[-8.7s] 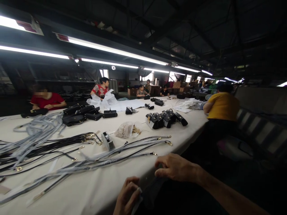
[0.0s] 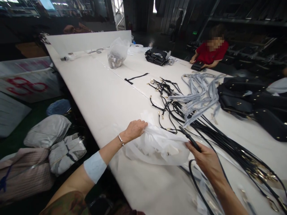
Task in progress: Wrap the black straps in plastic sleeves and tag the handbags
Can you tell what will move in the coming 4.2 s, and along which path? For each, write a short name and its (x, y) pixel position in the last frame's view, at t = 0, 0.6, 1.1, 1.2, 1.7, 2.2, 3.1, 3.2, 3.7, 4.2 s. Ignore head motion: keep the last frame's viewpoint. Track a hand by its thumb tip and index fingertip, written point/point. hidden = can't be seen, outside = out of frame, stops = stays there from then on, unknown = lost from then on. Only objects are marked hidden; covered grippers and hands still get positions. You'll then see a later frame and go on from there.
black strap with gold clasps: (194, 143) (247, 171) (243, 173) (242, 174) (260, 169) (249, 179) hidden hidden hidden hidden
large bundle of clear plastic sleeves: (155, 145) (154, 135) (130, 109) (123, 101) stops
single translucent plastic sleeve: hidden hidden hidden hidden (203, 171) (146, 147) hidden hidden hidden hidden
small bunch of clear plastic sleeves: hidden hidden hidden (204, 166) (200, 147) (191, 159) stops
left hand: (142, 129)/(145, 129) (119, 101)/(120, 102) unknown
right hand: (187, 144)/(186, 143) (228, 160)/(232, 167) unknown

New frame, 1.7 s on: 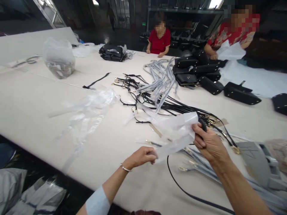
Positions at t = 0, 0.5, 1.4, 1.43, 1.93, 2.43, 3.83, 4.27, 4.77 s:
black strap with gold clasps: (203, 125) (202, 134) outside outside hidden outside hidden outside hidden
single translucent plastic sleeve: (174, 146) (128, 150) hidden hidden hidden outside hidden hidden outside
small bunch of clear plastic sleeves: (173, 124) (171, 137) stops
left hand: (157, 160)/(156, 161) (102, 161)/(101, 159) unknown
right hand: (193, 126)/(197, 127) (192, 133)/(192, 132) outside outside unknown

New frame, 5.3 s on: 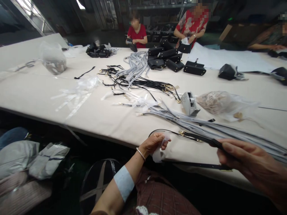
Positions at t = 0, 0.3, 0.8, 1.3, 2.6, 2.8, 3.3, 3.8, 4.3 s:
black strap with gold clasps: (211, 142) (201, 146) (186, 147) (179, 153) (184, 175) (178, 175) (167, 195) (160, 192) (151, 201)
single translucent plastic sleeve: (159, 150) (159, 152) (153, 157) (165, 157) (181, 170) (174, 172) (156, 188) (153, 190) (145, 195)
left hand: (164, 136)/(169, 141) (164, 141)/(167, 148) (159, 145)/(167, 151) (166, 155)/(168, 153) (182, 178)/(177, 167) (178, 186)/(174, 167) (151, 187)/(151, 185) (151, 202)/(153, 192) (148, 214)/(150, 184)
right hand: (219, 146)/(219, 153) (217, 146)/(209, 148) (199, 148)/(195, 153) unknown

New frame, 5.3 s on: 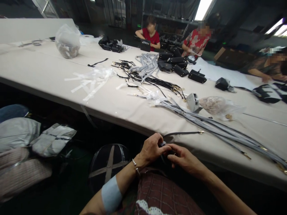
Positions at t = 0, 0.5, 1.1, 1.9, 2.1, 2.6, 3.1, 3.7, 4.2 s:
black strap with gold clasps: (167, 149) (164, 147) (187, 146) (218, 157) (222, 160) (224, 165) (223, 167) (214, 160) (216, 160)
single translucent plastic sleeve: (162, 145) (160, 143) (177, 140) (202, 143) (205, 146) (217, 160) (217, 164) (207, 159) (209, 155)
left hand: (168, 147)/(162, 144) (161, 142)/(161, 144) (176, 138)/(175, 140) (210, 149)/(210, 151) (211, 151)/(211, 153) (221, 161)/(220, 163) (219, 165)/(220, 166) (209, 162)/(208, 160) (215, 162)/(214, 165)
right hand: (168, 157)/(162, 147) (168, 149)/(164, 149) (195, 139)/(188, 150) (227, 157)/(219, 165) (235, 162)/(224, 168) (230, 167)/(226, 171) (228, 169)/(223, 172) (226, 163)/(215, 167) (219, 167)/(217, 169)

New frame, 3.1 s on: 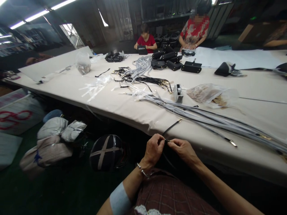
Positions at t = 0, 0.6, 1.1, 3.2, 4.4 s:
black strap with gold clasps: (166, 142) (163, 138) (166, 138) (148, 103) (162, 113)
single translucent plastic sleeve: (161, 140) (158, 137) (160, 134) (130, 117) (128, 114)
left hand: (163, 140)/(164, 142) (159, 140)/(159, 138) (163, 139)/(162, 141) (132, 112)/(132, 114) (130, 112)/(130, 114)
right hand: (168, 143)/(168, 148) (166, 137)/(164, 144) (165, 143)/(167, 146) (146, 98)/(160, 101) unknown

